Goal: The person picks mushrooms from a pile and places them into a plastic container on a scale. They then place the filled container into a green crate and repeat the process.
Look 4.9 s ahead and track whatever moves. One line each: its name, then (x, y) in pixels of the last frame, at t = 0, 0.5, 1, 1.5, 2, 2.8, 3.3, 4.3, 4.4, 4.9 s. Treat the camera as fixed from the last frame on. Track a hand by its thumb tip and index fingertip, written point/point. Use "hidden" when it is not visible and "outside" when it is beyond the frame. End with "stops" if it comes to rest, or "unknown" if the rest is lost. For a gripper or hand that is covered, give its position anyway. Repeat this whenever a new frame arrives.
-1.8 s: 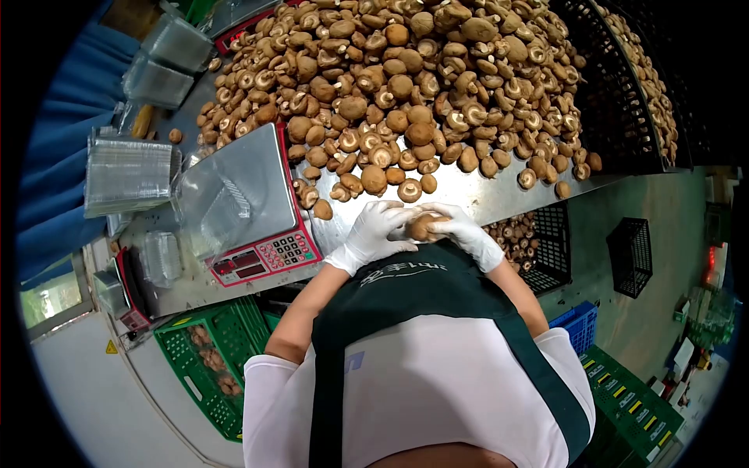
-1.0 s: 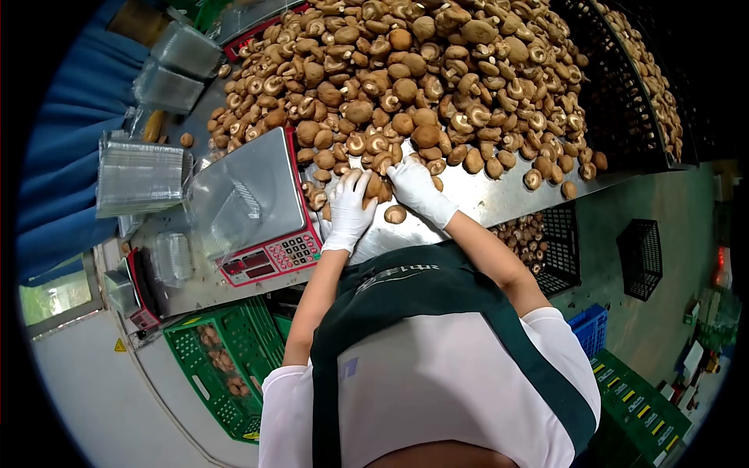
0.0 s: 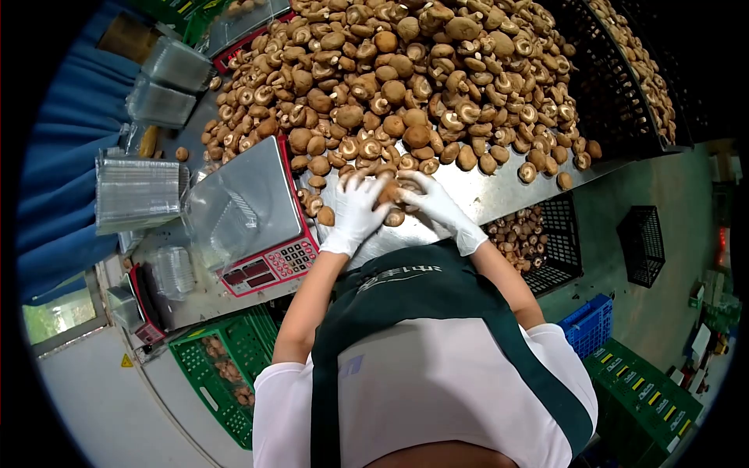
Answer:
bunch of brown mushrooms: hidden hidden (382, 197) (389, 197) (389, 197) (389, 197) (396, 198) (384, 188) (382, 188) (335, 176)
left hand: (389, 203)/(379, 176) (370, 235)/(340, 196) (387, 232)/(362, 184) (375, 235)/(360, 202) (375, 211)/(362, 173) (371, 240)/(341, 201) (384, 228)/(356, 176) (394, 216)/(366, 166) (393, 217)/(366, 165) (354, 209)/(316, 147)
right hand: (400, 195)/(399, 181) (476, 206)/(478, 190) (384, 184)/(372, 155) (435, 195)/(440, 177) (465, 199)/(469, 181) (439, 228)/(455, 176) (417, 226)/(425, 171) (401, 214)/(406, 161) (399, 214)/(406, 161) (362, 196)/(365, 138)

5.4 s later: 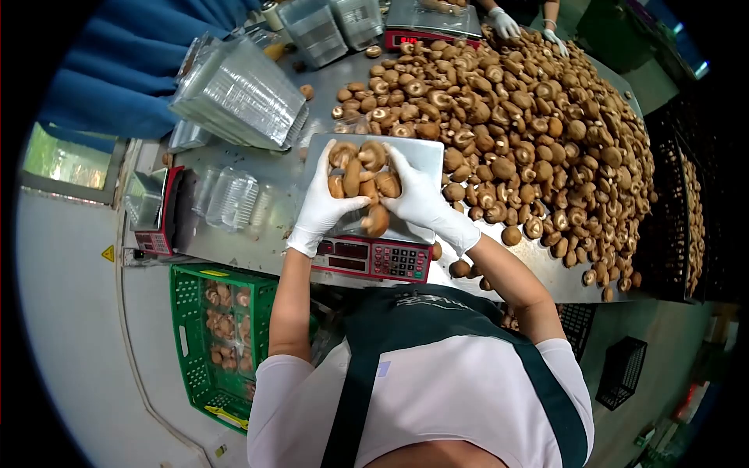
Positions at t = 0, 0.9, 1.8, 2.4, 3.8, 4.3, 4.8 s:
bunch of brown mushrooms: (363, 175) (339, 182) (359, 191) (395, 197) (383, 196) stops
round brown mushroom: hidden (435, 233) (467, 254) (430, 167) (407, 193) stops
small dark mushrooms: hidden hidden hidden hidden hidden (518, 226) (500, 218)
left hand: (370, 201)/(339, 141) (393, 197)/(395, 160) (345, 188)/(339, 161) (386, 218)/(367, 171) (377, 209)/(367, 189) (336, 213)/(330, 204) (341, 201)/(336, 190)
right hand: (380, 195)/(388, 141) (422, 210)/(413, 207) (470, 279)/(484, 245) (431, 187)/(435, 159) (501, 238)/(514, 218) (503, 229)/(515, 213) (494, 223)/(504, 211)

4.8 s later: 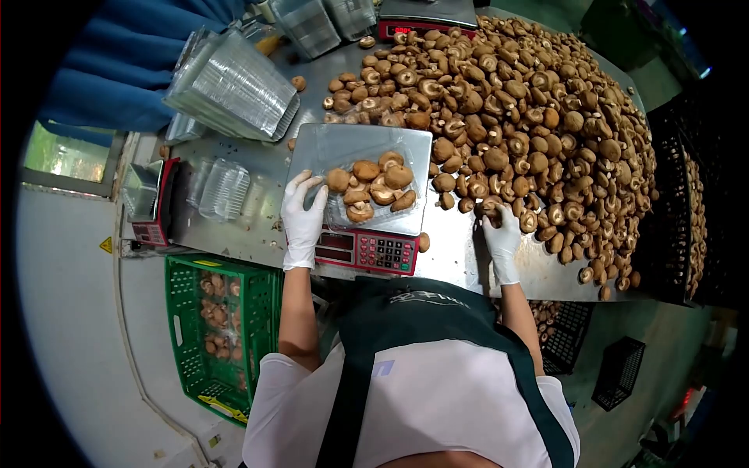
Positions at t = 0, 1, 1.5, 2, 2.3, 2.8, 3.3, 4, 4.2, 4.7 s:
clear plastic clamshell container: (372, 186) (362, 186) (362, 181) (363, 187) (363, 185) (374, 189) (339, 267) (270, 283) (237, 302) (192, 378)
bunch of brown mushrooms: (372, 186) (372, 186) (372, 186) (366, 181) (365, 178) (376, 186) (344, 264) (276, 287) (241, 300) (194, 377)
small dark mushrooms: (491, 211) (468, 200) (479, 207) (427, 197) (423, 207) (437, 206) (384, 246) (314, 297) (298, 309) (327, 293)
left hand: (324, 191)/(319, 180) (287, 167)/(280, 154) (288, 125)/(288, 120) (332, 225)/(330, 220) (333, 224)/(333, 224) (341, 233)/(335, 227) (307, 256)/(285, 241) (248, 321)/(233, 285) (239, 319)/(238, 295) (197, 379)/(197, 386)
right hand: (485, 216)/(496, 203) (462, 185)/(462, 174) (479, 201)/(479, 192) (411, 192)/(419, 183) (414, 194)/(414, 194) (424, 209)/(426, 208) (390, 237)/(384, 234) (303, 298)/(294, 278) (294, 320)/(289, 313) (324, 300)/(322, 298)

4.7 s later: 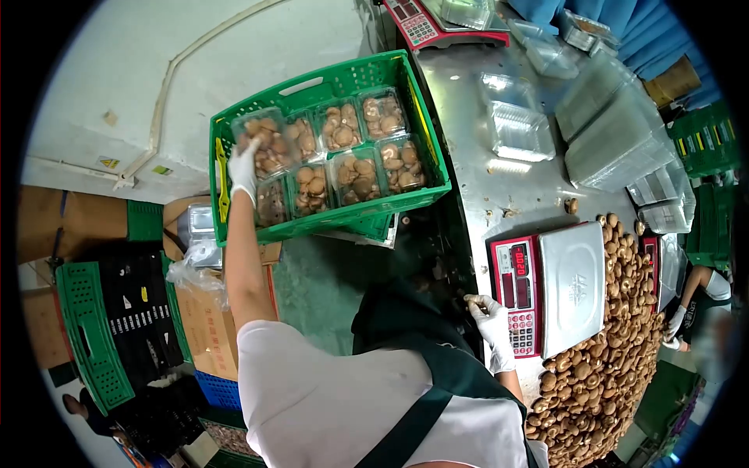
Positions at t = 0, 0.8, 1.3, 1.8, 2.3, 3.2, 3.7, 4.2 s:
clear plastic clamshell container: (264, 143) (274, 158) hidden hidden hidden hidden hidden hidden
clear plastic clamshell container: (520, 131) (520, 131) (516, 121) (538, 106) (566, 283) (578, 310) stops
bunch of brown mushrooms: (267, 144) (274, 158) hidden hidden hidden hidden hidden hidden
small dark mushrooms: (477, 304) (492, 341) (488, 366) (521, 381) (548, 387) (540, 401) (515, 420) hidden
left hand: (255, 142)/(241, 141) (526, 154)/(523, 138) (513, 124)/(510, 126) (538, 101)/(527, 92) (544, 289)/(548, 285) (543, 366)/(548, 360) (518, 418)/(525, 418) (578, 375)/(600, 364)
right hand: (470, 303)/(467, 297) (486, 334)/(487, 330) (487, 363)/(487, 357) (523, 378)/(521, 374) (542, 389)/(553, 385) (543, 403)/(544, 397) (520, 423)/(519, 411) (513, 453)/(514, 450)

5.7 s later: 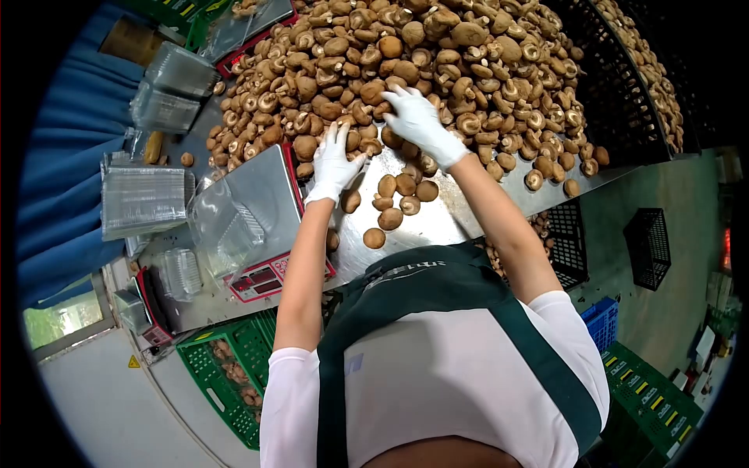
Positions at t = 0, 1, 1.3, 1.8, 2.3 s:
left hand: (362, 155)/(346, 126) (372, 194)/(353, 167) (363, 228)/(341, 201) (387, 249)/(370, 200) (378, 230)/(362, 179)
right hand: (387, 119)/(384, 98) (385, 165)/(376, 141) (418, 181)/(414, 154) (424, 238)/(420, 182) (400, 230)/(395, 175)

